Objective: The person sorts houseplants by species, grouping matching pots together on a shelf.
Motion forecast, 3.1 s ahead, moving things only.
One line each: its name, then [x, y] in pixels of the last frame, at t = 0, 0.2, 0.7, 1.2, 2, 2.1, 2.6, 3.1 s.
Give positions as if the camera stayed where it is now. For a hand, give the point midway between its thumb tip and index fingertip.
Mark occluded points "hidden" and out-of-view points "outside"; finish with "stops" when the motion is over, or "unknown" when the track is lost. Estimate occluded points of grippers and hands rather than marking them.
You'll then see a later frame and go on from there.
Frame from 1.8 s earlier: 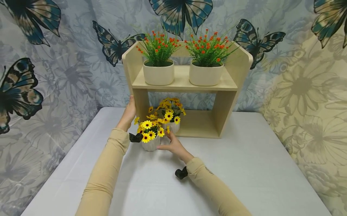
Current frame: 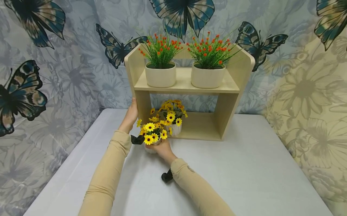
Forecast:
white pot of yellow daisies: [153, 139] [154, 140] [163, 143] [180, 140] [201, 125] stops
right hand: [155, 139] [157, 140] [166, 142] [184, 138] [206, 124] [206, 124] [204, 122] [204, 121]

